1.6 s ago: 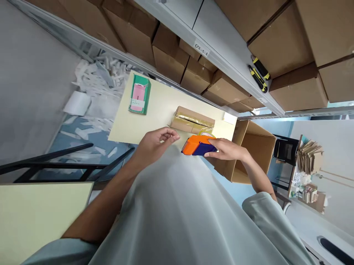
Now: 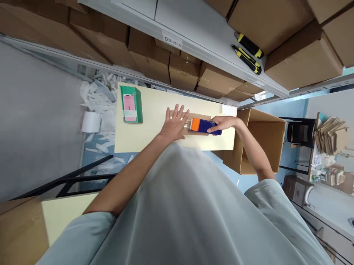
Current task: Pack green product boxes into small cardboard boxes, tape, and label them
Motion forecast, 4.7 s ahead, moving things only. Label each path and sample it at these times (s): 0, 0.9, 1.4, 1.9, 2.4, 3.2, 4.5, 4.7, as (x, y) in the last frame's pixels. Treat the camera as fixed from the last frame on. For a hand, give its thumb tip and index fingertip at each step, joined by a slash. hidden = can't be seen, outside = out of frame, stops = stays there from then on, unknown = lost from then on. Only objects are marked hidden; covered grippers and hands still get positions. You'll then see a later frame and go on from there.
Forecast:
orange and blue tape dispenser: (205, 126) (235, 127) (233, 126) (232, 112) (230, 93) (205, 17) (211, 25) (211, 25)
left hand: (188, 137)/(188, 110) (190, 134)/(188, 110) (189, 136)/(187, 113) (190, 137)/(185, 113) (210, 105)/(211, 94) (197, 63)/(196, 49) (176, 122)/(175, 128) (175, 123)/(175, 123)
right hand: (206, 135)/(211, 134) (233, 135)/(237, 133) (231, 132)/(234, 131) unknown

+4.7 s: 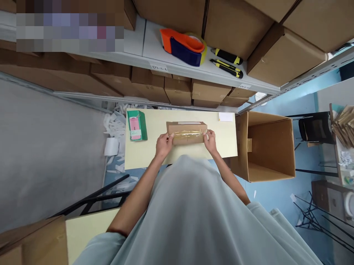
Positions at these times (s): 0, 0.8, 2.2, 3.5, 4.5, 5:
small cardboard box: (187, 133) (185, 137) (182, 139) (149, 179) outside outside
left hand: (172, 134)/(173, 135) (169, 135)/(168, 128) (174, 155)/(173, 153) (144, 204)/(130, 200) outside outside
right hand: (204, 133)/(203, 130) (200, 130)/(202, 132) (195, 144)/(191, 135) (165, 163)/(163, 159) outside unknown

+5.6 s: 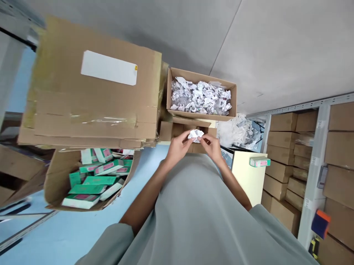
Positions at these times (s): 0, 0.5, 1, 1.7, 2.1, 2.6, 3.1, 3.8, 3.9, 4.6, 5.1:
small cardboard box: (188, 135) (189, 135) (190, 135) (190, 135) (189, 135) (214, 160) (248, 192) (256, 200) (258, 202) stops
crumpled white paper wad: (195, 135) (189, 131) (189, 131) (188, 133) (187, 133) (210, 154) (241, 181) (247, 189) (248, 191) (248, 188) (248, 185)
crumpled white paper wad: hidden hidden hidden (201, 134) (193, 135) (216, 162) (245, 193) (250, 200) (253, 201) (244, 195) (253, 204)
left hand: (195, 138)/(194, 129) (184, 138)/(184, 131) (176, 142)/(176, 135) (184, 136)/(184, 131) (177, 138)/(172, 129) (199, 152)/(203, 146) (241, 176)/(244, 173) (250, 182)/(252, 180) (254, 186)/(256, 185) (245, 188)/(245, 186) (257, 184)/(255, 181)
right hand: (198, 136)/(198, 141) (198, 119)/(197, 116) unknown

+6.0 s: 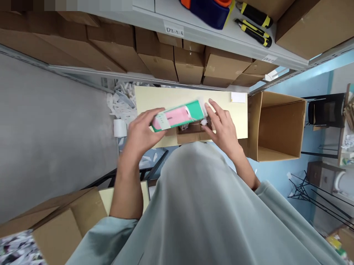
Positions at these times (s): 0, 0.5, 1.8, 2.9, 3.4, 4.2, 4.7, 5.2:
small cardboard box: (191, 132) (191, 132) (185, 139) (101, 251) stops
green and pink product box: (178, 116) (195, 122) (183, 134) (92, 257) outside stops
left hand: (166, 129)/(164, 111) (183, 129)/(186, 119) (169, 149)/(170, 148) (112, 260)/(115, 252) outside outside outside outside
right hand: (206, 125)/(203, 105) (208, 126)/(204, 118) (207, 134)/(206, 134) (92, 235)/(100, 224) outside outside outside/(74, 255) outside

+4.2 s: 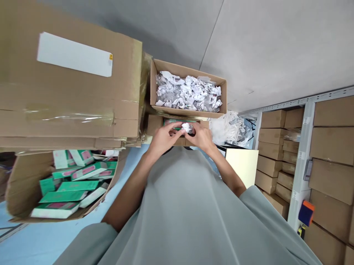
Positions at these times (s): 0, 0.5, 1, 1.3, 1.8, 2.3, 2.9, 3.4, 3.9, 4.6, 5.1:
small cardboard box: (178, 131) (178, 131) (178, 131) (178, 131) (178, 131) (180, 132) (194, 150) (228, 185) (243, 193) (253, 201) (253, 200)
green and pink product box: (176, 126) (176, 126) (176, 126) (176, 126) (176, 126) (179, 128) (195, 146) (232, 183) (247, 193) (255, 201) (255, 201)
crumpled white paper wad: (187, 128) (189, 126) (189, 126) (189, 126) (189, 126) (189, 126) (202, 147) (232, 187) (243, 195) (249, 199) (249, 199)
crumpled white paper wad: hidden hidden hidden hidden (176, 130) (169, 126) (189, 140) (229, 173) (245, 184) (249, 191) (249, 191)
left hand: (183, 129)/(183, 124) (169, 131)/(171, 127) (173, 113)/(176, 105) (170, 113)/(173, 106) (171, 131)/(176, 124) (164, 136)/(155, 122) (177, 147)/(177, 133) (221, 173)/(227, 163) (239, 180)/(242, 175) (241, 197)/(246, 191) (240, 191)/(243, 189)
right hand: (186, 132)/(188, 124) (191, 124)/(192, 122) (177, 104)/(181, 102) (183, 105)/(184, 107) (181, 133)/(178, 133) (200, 133)/(205, 131) (206, 160)/(208, 161) (230, 199)/(230, 200) (239, 205)/(240, 208) (254, 209)/(254, 206) (253, 204)/(253, 203)

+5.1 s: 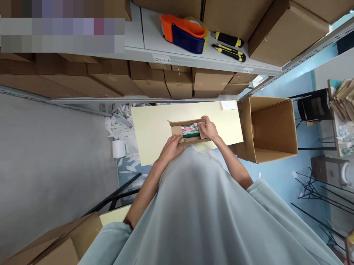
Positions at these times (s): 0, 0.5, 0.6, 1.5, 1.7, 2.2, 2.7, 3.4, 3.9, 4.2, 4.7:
orange and blue tape dispenser: (184, 34) (184, 34) (184, 34) (184, 34) (184, 34) (184, 34) (184, 34) (178, 37) (184, 113) (179, 120) (176, 134)
left hand: (184, 146)/(184, 136) (187, 147)/(186, 136) (187, 147)/(186, 137) (179, 135)/(180, 132) (177, 134)/(177, 132) (180, 133)/(177, 133) (184, 71)/(188, 70) (173, 85)/(178, 84) (179, 128)/(182, 126) (171, 138)/(173, 132) (138, 145)/(146, 132)
right hand: (200, 122)/(200, 118) (194, 131)/(192, 130) (195, 130)/(195, 130) (205, 131)/(203, 130) (204, 130)/(203, 131) (204, 130)/(202, 131) (195, 64)/(194, 56) (187, 55)/(187, 47) (183, 125)/(182, 120) (175, 129)/(177, 127) (182, 146)/(181, 140)

